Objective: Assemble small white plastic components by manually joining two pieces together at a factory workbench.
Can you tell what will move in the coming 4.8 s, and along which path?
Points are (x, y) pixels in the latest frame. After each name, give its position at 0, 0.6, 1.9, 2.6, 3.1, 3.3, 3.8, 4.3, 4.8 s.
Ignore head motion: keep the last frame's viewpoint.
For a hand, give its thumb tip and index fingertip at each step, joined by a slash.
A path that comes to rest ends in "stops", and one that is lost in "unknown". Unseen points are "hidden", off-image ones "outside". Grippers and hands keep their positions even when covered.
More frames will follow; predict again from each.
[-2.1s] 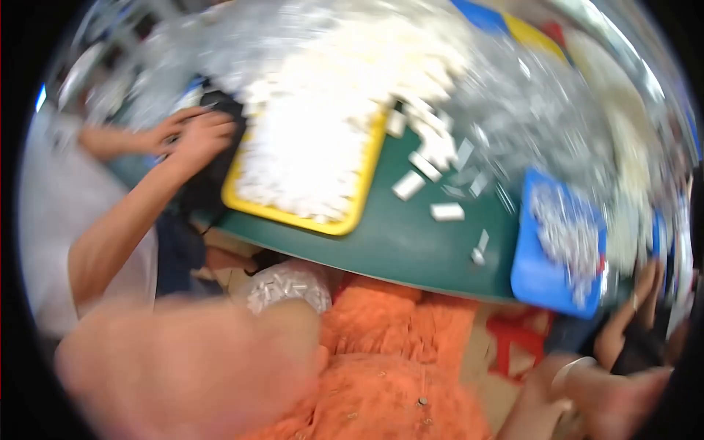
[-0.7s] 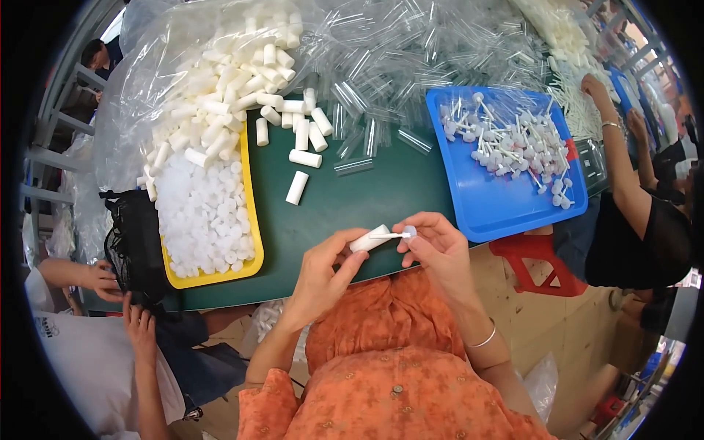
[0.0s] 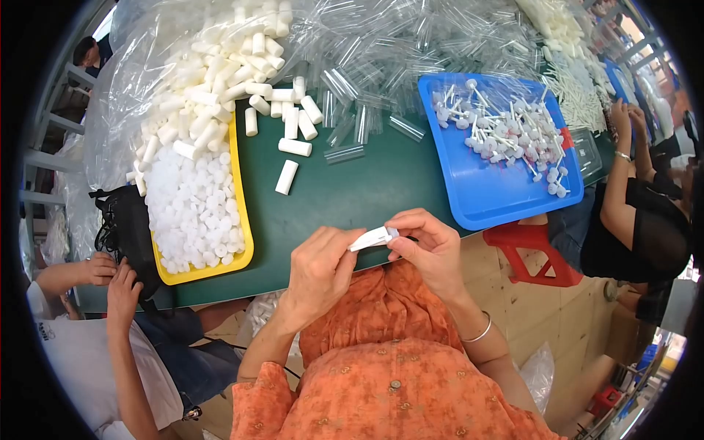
white foam cylinder: (370, 239) (365, 241) (383, 250) (386, 272) (406, 297) (410, 269) (412, 271) (409, 273) (397, 291)
white cap with stem: (389, 234) (385, 244) hidden (396, 272) (412, 284) (413, 257) (414, 254) (410, 255) (395, 273)
clear plastic tube: (344, 154) (344, 154) (367, 252) (385, 277) (409, 303) (413, 274) (414, 274) (412, 276) (398, 296)
left hand: (351, 246)/(362, 233) (359, 243)/(364, 222) (370, 263)/(380, 239) (380, 273)/(383, 271) (409, 294)/(413, 291) (412, 265)/(411, 264) (404, 255)/(422, 255) (401, 254)/(418, 257) (392, 279)/(403, 269)
right hand: (392, 241)/(390, 224) (382, 253)/(384, 238) (399, 256)/(393, 241) (403, 274)/(402, 266) (424, 289)/(425, 280) (419, 274)/(402, 275) (426, 262)/(409, 277) (418, 261)/(402, 279) (407, 307)/(414, 271)

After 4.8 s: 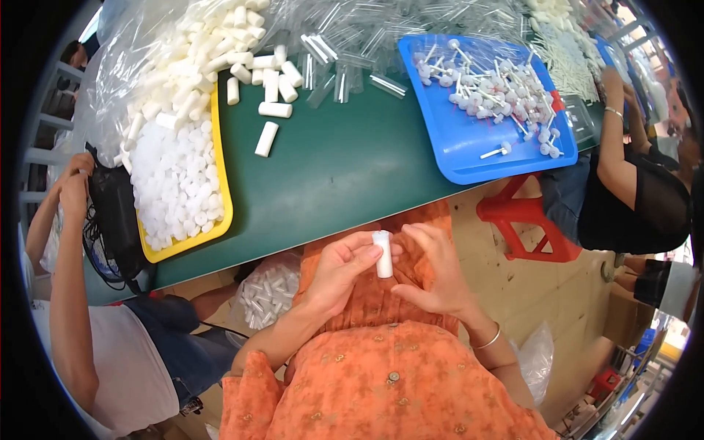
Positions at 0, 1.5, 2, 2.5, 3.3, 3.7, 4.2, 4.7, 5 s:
white foam cylinder: (266, 139) (266, 139) (297, 183) (308, 219) (352, 218) (354, 219) (353, 192) (351, 184) (377, 179)
white cap with stem: (502, 150) (500, 153) (480, 166) (388, 199) (380, 211) (377, 215) hidden hidden hidden
left hand: (377, 243)/(389, 234) (293, 286)/(293, 287) (286, 168)/(282, 157) (301, 227)/(301, 206) (334, 232)/(340, 208) (348, 235)/(352, 199) (298, 178)/(303, 161) (285, 74)/(299, 53) (318, 75)/(321, 56)
right hand: (396, 275)/(401, 234) (517, 157)/(513, 142) (486, 171)/(484, 151) (396, 202)/(387, 188) (391, 206)/(373, 198) (377, 223)/(373, 205) (367, 203)/(362, 191) (364, 191)/(355, 180) (385, 190)/(378, 172)

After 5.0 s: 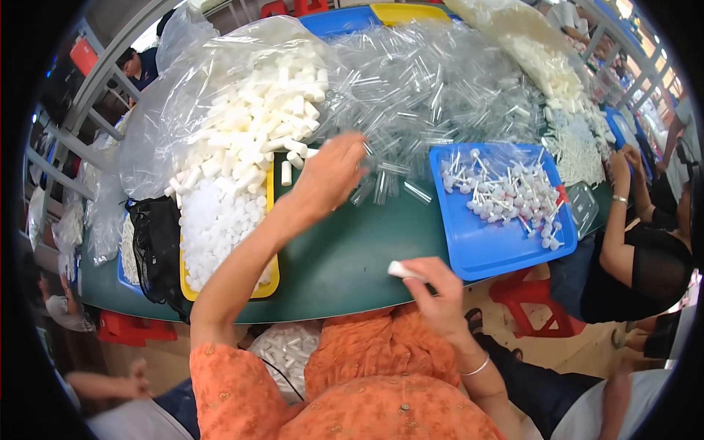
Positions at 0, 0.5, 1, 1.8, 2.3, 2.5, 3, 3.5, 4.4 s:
white foam cylinder: (403, 271) (396, 285) (414, 294) (405, 324) (411, 320) (409, 320) (396, 334) (392, 343) hidden
white cap with stem: hidden hidden (418, 297) (408, 314) (413, 303) (410, 303) (395, 317) (391, 327) hidden
clear plastic tube: hidden (374, 286) (401, 303) (405, 328) (412, 320) (410, 320) (399, 335) (391, 346) hidden
left hand: (364, 177)/(369, 163) (376, 298)/(386, 277) (395, 311)/(402, 302) (405, 320)/(408, 318) (402, 306)/(416, 309) (402, 307)/(414, 308) (390, 320)/(402, 315) (385, 331)/(401, 329) (284, 366)/(276, 349)
right hand: (408, 280)/(405, 266) (406, 291)/(399, 277) (430, 300)/(429, 287) (415, 327)/(407, 320) (423, 305)/(409, 321) (418, 308)/(405, 325) (409, 340)/(415, 320) (392, 355)/(398, 324) (488, 217)/(489, 199)

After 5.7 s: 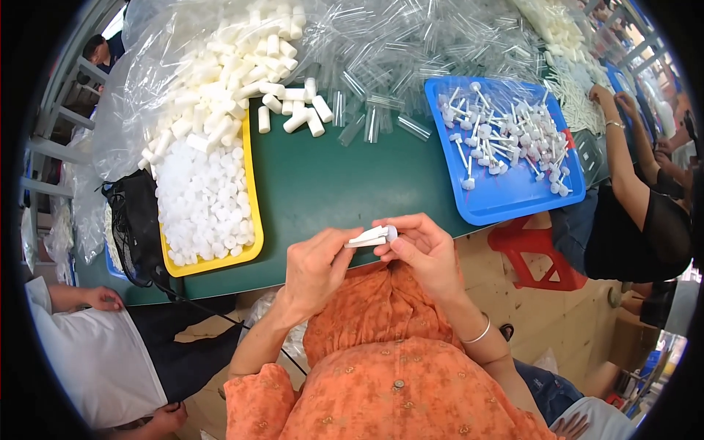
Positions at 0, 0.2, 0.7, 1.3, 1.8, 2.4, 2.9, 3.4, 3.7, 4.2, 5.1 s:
white foam cylinder: (368, 236) (364, 247) (365, 243) (406, 226) (391, 247) (371, 269) (377, 282) (399, 269) (405, 275) (404, 274) (401, 306)
white cap with stem: (388, 234) (382, 245) (402, 240) (427, 234) (416, 249) (388, 265) (386, 279) (402, 257) (408, 259) (401, 258) (404, 287)
clear plastic tube: (352, 130) (352, 130) (352, 130) (346, 153) (367, 248) (367, 270) (374, 283) (398, 272) (404, 277) (404, 276) (400, 308)
left hand: (349, 245)/(358, 230) (356, 258)/(367, 233) (359, 240)/(369, 218) (343, 166)/(335, 152) (367, 257)/(379, 236) (372, 276)/(380, 264) (378, 286)/(378, 279) (401, 268)/(406, 264) (398, 258)/(414, 261) (390, 259)/(406, 261) (398, 291)/(409, 292)
right hand: (395, 240)/(387, 223) (390, 254)/(386, 240) (376, 253)/(375, 242) (403, 234)/(405, 220) (397, 252)/(390, 239) (394, 274)/(390, 258) (391, 283)/(389, 276) (408, 271)/(388, 273) (412, 265)/(398, 278) (410, 262)/(396, 271) (397, 317)/(407, 281)

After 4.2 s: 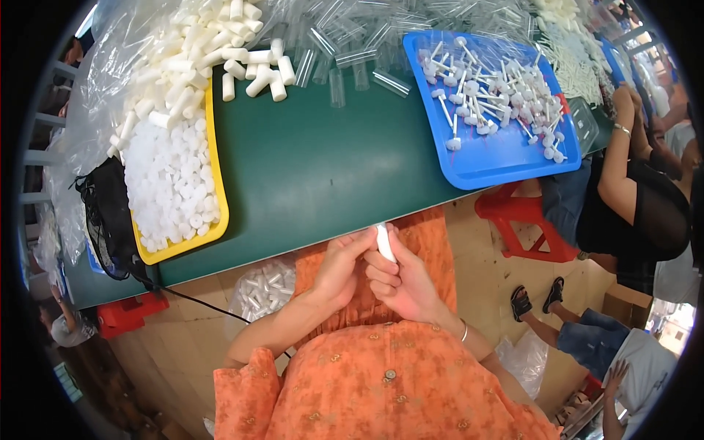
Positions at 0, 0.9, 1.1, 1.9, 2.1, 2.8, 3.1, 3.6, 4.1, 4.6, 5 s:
white foam cylinder: (385, 244) (382, 279) (304, 282) hidden hidden hidden hidden hidden hidden hidden hidden
white cap with stem: (382, 227) (385, 258) (313, 271) hidden hidden hidden hidden hidden hidden hidden hidden
clear plastic tube: (385, 246) (382, 283) (302, 285) hidden hidden hidden hidden hidden hidden hidden hidden
white foam cylinder: (259, 84) (259, 84) (259, 84) hidden hidden (360, 212) (364, 216) (362, 221) (367, 192) (390, 198) (365, 223)
white cap with stem: hidden hidden hidden (452, 180) (452, 201) (388, 200) (394, 208) (385, 217) (402, 211) (418, 204) (403, 220)
clear plastic tube: (337, 88) (337, 88) (337, 88) (337, 88) (337, 88) (337, 88) (337, 88) (337, 88) (339, 93) (362, 203) (345, 223)
left hand: (370, 228)/(387, 230) (378, 263)/(392, 263) (308, 270)/(319, 269) (255, 93)/(253, 91) (254, 83)/(248, 79) (354, 222)/(350, 203) (345, 221)/(352, 209) (356, 234)/(359, 203) (340, 88)/(326, 88) (357, 218)/(367, 190) (355, 235)/(364, 210)
right hand: (392, 231)/(377, 241) (379, 292)/(388, 252) (442, 219)/(442, 202) (463, 184)/(452, 166) (450, 203)/(446, 177) (401, 194)/(385, 190) (407, 204)/(390, 199) (380, 228)/(384, 211) (378, 201)/(381, 187) (402, 206)/(395, 184) (382, 227)/(372, 209)

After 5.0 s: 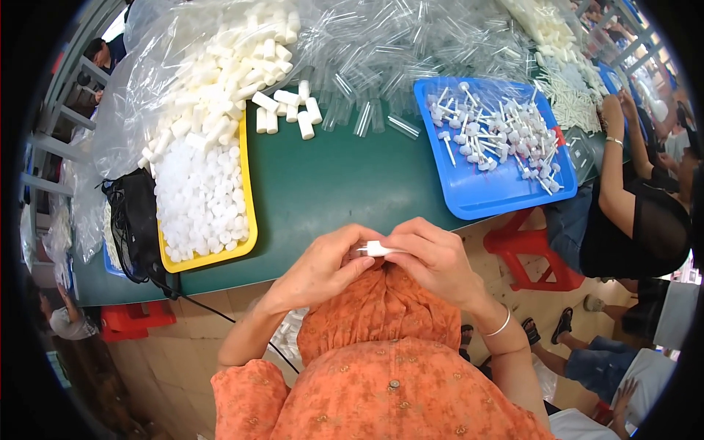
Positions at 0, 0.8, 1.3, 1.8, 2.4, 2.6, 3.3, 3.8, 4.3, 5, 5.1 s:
white foam cylinder: (378, 249) (378, 277) (393, 268) (398, 268) (394, 270) (394, 269) (387, 297) (330, 307) hidden hidden hidden
white cap with stem: (411, 247) (385, 273) (395, 256) (394, 253) (393, 254) (393, 254) (386, 278) (341, 298) hidden hidden hidden
clear plastic tube: (361, 249) (374, 277) (392, 270) (397, 270) (394, 272) (394, 272) (387, 299) (327, 309) hidden hidden hidden
white foam cylinder: (306, 125) (306, 125) (306, 125) (306, 125) (306, 125) (306, 125) (306, 125) (306, 125) (306, 125) (351, 219) (360, 233)
white cap with stem: hidden hidden hidden hidden hidden hidden hidden hidden hidden (413, 227) (396, 224)
left hand: (369, 259)/(378, 238) (372, 277)/(375, 274) (393, 263)/(396, 265) (386, 254)/(403, 256) (385, 252)/(400, 256) (385, 254)/(400, 257) (380, 280)/(394, 282) (334, 296)/(339, 299) (300, 324)/(299, 314) (346, 228)/(343, 208) (354, 243)/(355, 222)
right hand: (393, 253)/(385, 237) (389, 279)/(386, 269) (397, 275)/(384, 270) (408, 259)/(392, 272) (403, 260)/(391, 275) (402, 259)/(391, 274) (389, 312)/(392, 271) (443, 253)/(449, 236) (490, 172)/(496, 159) (424, 231)/(418, 212) (408, 228)/(398, 214)

